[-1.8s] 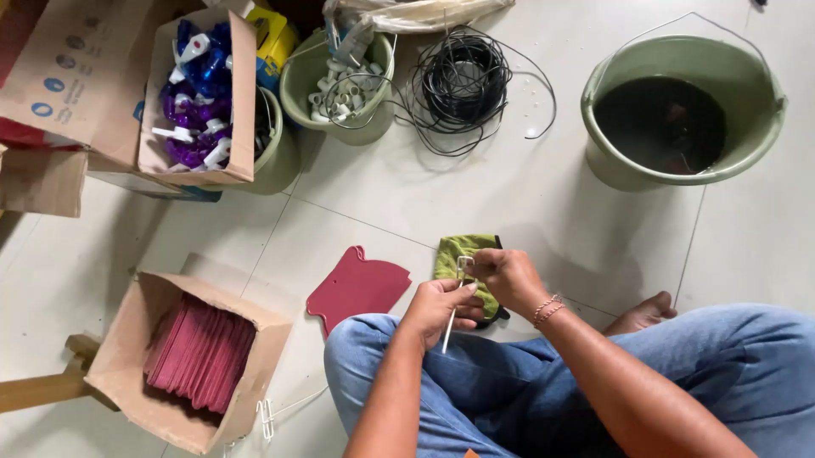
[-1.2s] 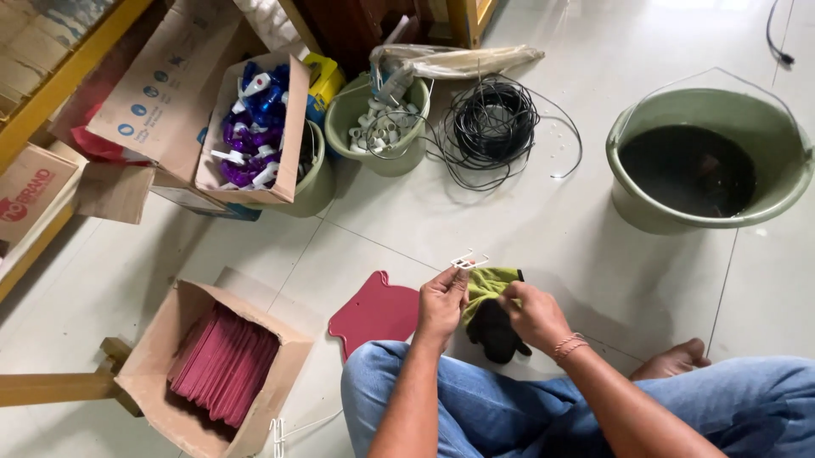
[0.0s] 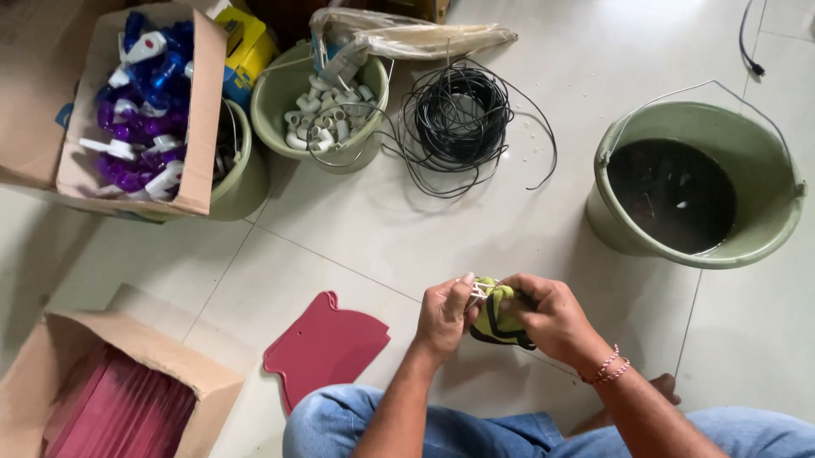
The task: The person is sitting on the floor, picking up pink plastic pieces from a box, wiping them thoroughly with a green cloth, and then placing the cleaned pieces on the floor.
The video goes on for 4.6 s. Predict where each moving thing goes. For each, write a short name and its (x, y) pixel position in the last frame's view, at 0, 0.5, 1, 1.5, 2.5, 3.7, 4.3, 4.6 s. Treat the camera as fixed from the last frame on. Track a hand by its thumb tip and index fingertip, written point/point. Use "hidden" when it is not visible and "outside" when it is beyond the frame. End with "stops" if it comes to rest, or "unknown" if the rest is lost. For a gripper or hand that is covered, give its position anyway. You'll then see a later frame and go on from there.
green cloth with black trim: (500, 314) (499, 332) (501, 335) (490, 304) (487, 305) (486, 308) (492, 312) (490, 319)
left hand: (470, 274)/(483, 308) (473, 274)/(477, 318) (477, 275)/(478, 317) (445, 264)/(472, 300) (484, 284)/(475, 313) (487, 285)/(473, 313) (487, 286)/(473, 313) (479, 286)/(463, 313)
right hand: (500, 305)/(498, 298) (498, 309)/(501, 314) (510, 295)/(511, 311) (510, 279)/(504, 276) (504, 303)/(497, 290) (512, 314)/(498, 293) (511, 309)/(499, 289) (502, 326)/(496, 288)

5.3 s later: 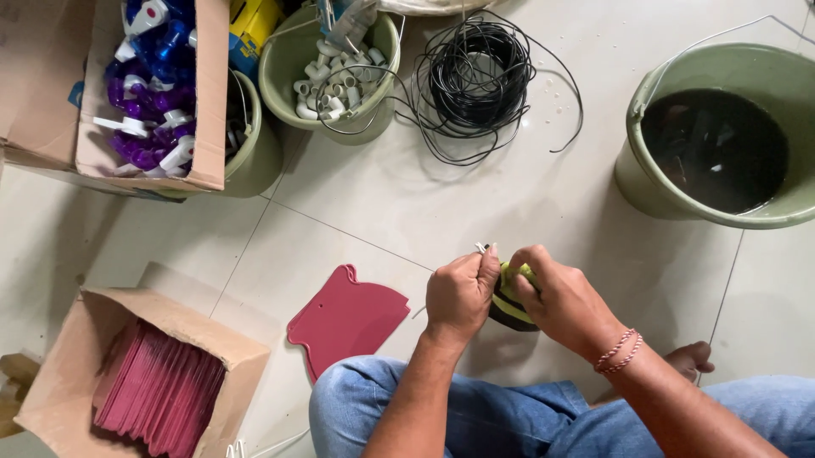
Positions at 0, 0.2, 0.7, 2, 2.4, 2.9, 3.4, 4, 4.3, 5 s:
white wire hook: (483, 249) (483, 259) (489, 262) (491, 260) (516, 263) (512, 267) (475, 255) (525, 262) (493, 245) (518, 265)
green cloth with black trim: (512, 295) (520, 288) (506, 280) (515, 293) (527, 277) (532, 292) (516, 263) (530, 272) (540, 253) (526, 273)
left hand: (493, 249)/(483, 285) (470, 235)/(486, 270) (489, 249)/(487, 286) (484, 247)/(492, 278) (521, 256)/(514, 251) (509, 262)/(510, 252) (464, 237)/(473, 250) (524, 266)/(524, 272) (503, 249)/(500, 256) (501, 253)/(492, 234)
right hand: (523, 283)/(515, 264) (550, 245)/(547, 222) (517, 283)/(506, 244) (521, 273)/(511, 248) (543, 260)/(538, 237) (526, 259)/(514, 259) (526, 255)/(531, 223) (545, 234)/(537, 229) (569, 218)/(556, 207) (543, 241)/(544, 270)

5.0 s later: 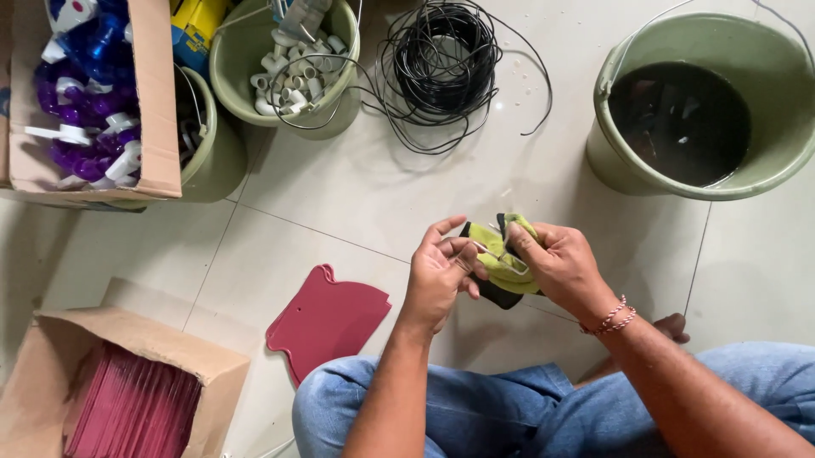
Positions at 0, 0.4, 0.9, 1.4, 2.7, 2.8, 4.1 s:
white wire hook: (493, 253) (494, 254) (495, 257) (488, 257) (462, 224) (461, 223) (496, 244)
green cloth with black trim: (502, 261) (498, 264) (494, 273) (491, 283) (499, 260) (497, 263) (500, 255)
left hand: (475, 243)/(465, 224) (480, 251)/(480, 256) (479, 255)/(479, 259) (470, 251)/(471, 255) (447, 237)/(449, 240) (446, 236)/(449, 239) (492, 256)/(493, 255)
right hand: (517, 227)/(520, 256) (504, 257)/(502, 256) (502, 260)/(492, 258) (489, 261)/(485, 258) (549, 209)/(511, 221) (509, 229)/(506, 227) (500, 234)/(501, 236)

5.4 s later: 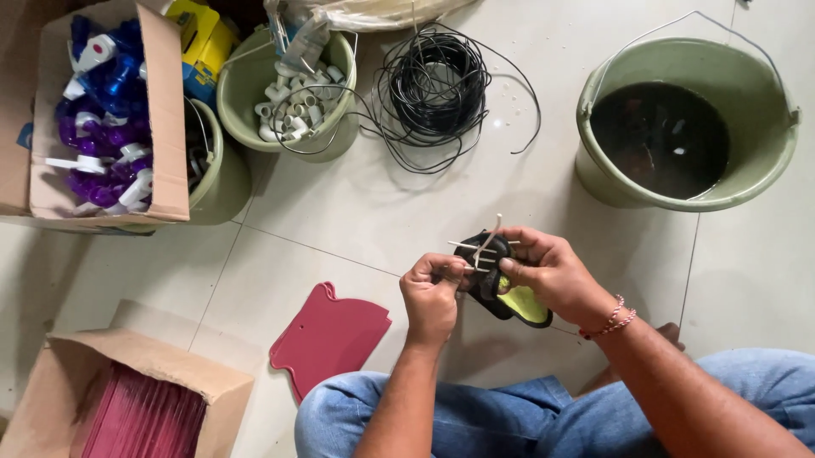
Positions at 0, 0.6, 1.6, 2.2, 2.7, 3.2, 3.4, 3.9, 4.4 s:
white wire hook: (480, 251) (488, 263) (501, 285) (492, 285) (490, 282) (490, 270) (469, 270) (480, 287) (494, 288)
green cloth with black trim: (506, 282) (501, 274) (495, 271) (488, 269) (510, 266) (510, 267) (532, 255) (497, 250) (523, 238)
left hand: (464, 260)/(465, 265) (485, 271)/(484, 273) (481, 275)/(481, 282) (476, 277)/(477, 288) (471, 259)/(470, 269) (489, 267)/(494, 261) (461, 271)/(469, 254) (478, 276)/(466, 263) (493, 286)/(487, 279)
right hand: (499, 264)/(490, 233) (489, 266)/(489, 240) (490, 292)/(482, 258) (474, 287)/(481, 263) (513, 235)/(523, 229) (518, 229)/(521, 233) (585, 188)/(585, 193) (482, 276)/(484, 259) (556, 211)/(555, 205)

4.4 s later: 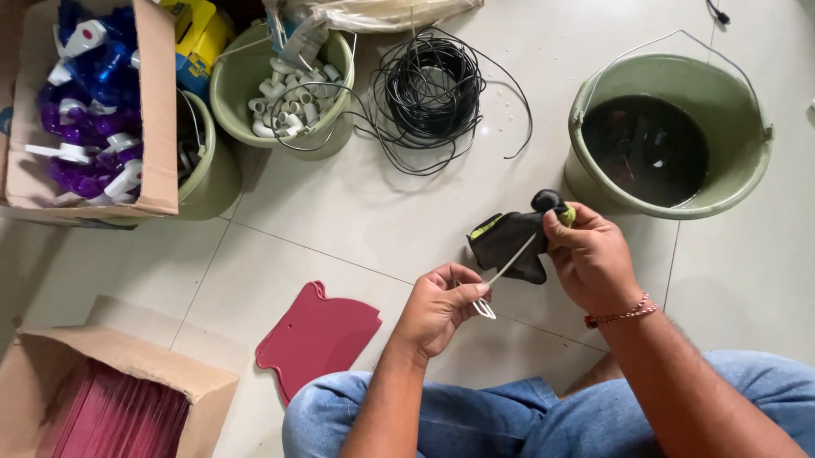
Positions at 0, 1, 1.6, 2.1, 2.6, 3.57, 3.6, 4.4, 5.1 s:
white wire hook: (485, 289) (478, 273) (477, 264) (429, 248) (421, 235) (393, 224) stops
green cloth with black trim: (514, 240) (502, 295) (498, 295) (539, 267) (530, 284) (513, 310) (513, 311) (490, 312) (541, 286)
flat pink plastic piece: (317, 336) (317, 336) (317, 336) (317, 336) (317, 336) (317, 336) (317, 336) (325, 341) (352, 358)
left hand: (485, 287)/(478, 280) (470, 266)/(473, 268) (468, 271)/(471, 267) (426, 258)/(427, 259) (414, 240)/(422, 240) (384, 238)/(391, 235) (384, 237)/(391, 234) (341, 306)/(309, 262) (324, 278)/(321, 277)
right hand: (547, 215)/(546, 210) (489, 263)/(485, 255) (493, 250)/(487, 244) (500, 316)/(498, 310) (488, 329)/(486, 313) (520, 282)/(528, 257) (522, 281)/(532, 258) (506, 248)/(513, 239) (586, 251)/(580, 258)

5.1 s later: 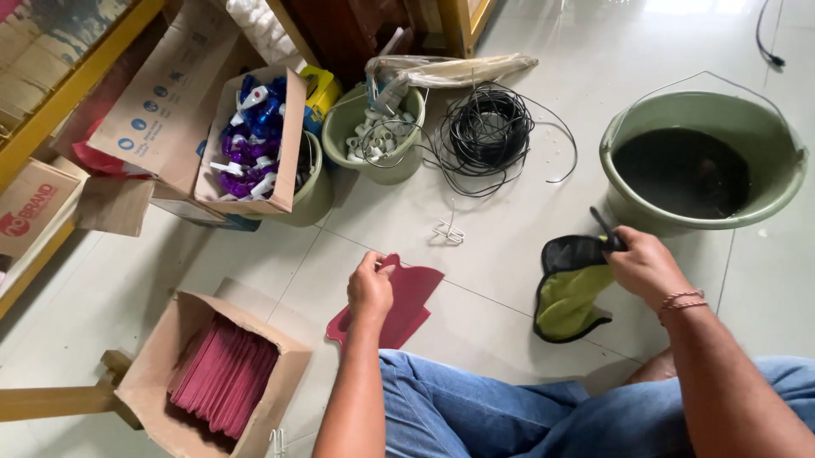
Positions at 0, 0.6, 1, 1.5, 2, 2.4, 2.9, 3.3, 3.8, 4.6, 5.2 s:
green cloth with black trim: (574, 285) (624, 273) (588, 272) (582, 266) (573, 263) (564, 263) (567, 273) (561, 294) (557, 289) (570, 293) (567, 306)
flat pink plastic piece: (402, 293) (492, 290) (457, 235) stops
left hand: (389, 267)/(386, 266) (503, 335)/(475, 287) (495, 311)/(479, 271) (498, 315)/(482, 272) (493, 317)/(481, 270) (482, 318)/(481, 272) (484, 312)/(476, 266) (476, 318)/(478, 268) (492, 312)/(478, 271) stops
right hand: (616, 253)/(611, 260) (617, 225)/(617, 238) (516, 302)/(517, 274) (522, 281)/(519, 262) (498, 271)/(497, 250) (495, 276)/(495, 253) (519, 300)/(515, 282) (510, 318)/(497, 290) (498, 316)/(507, 314) (502, 267)/(509, 242) (504, 318)/(496, 288)

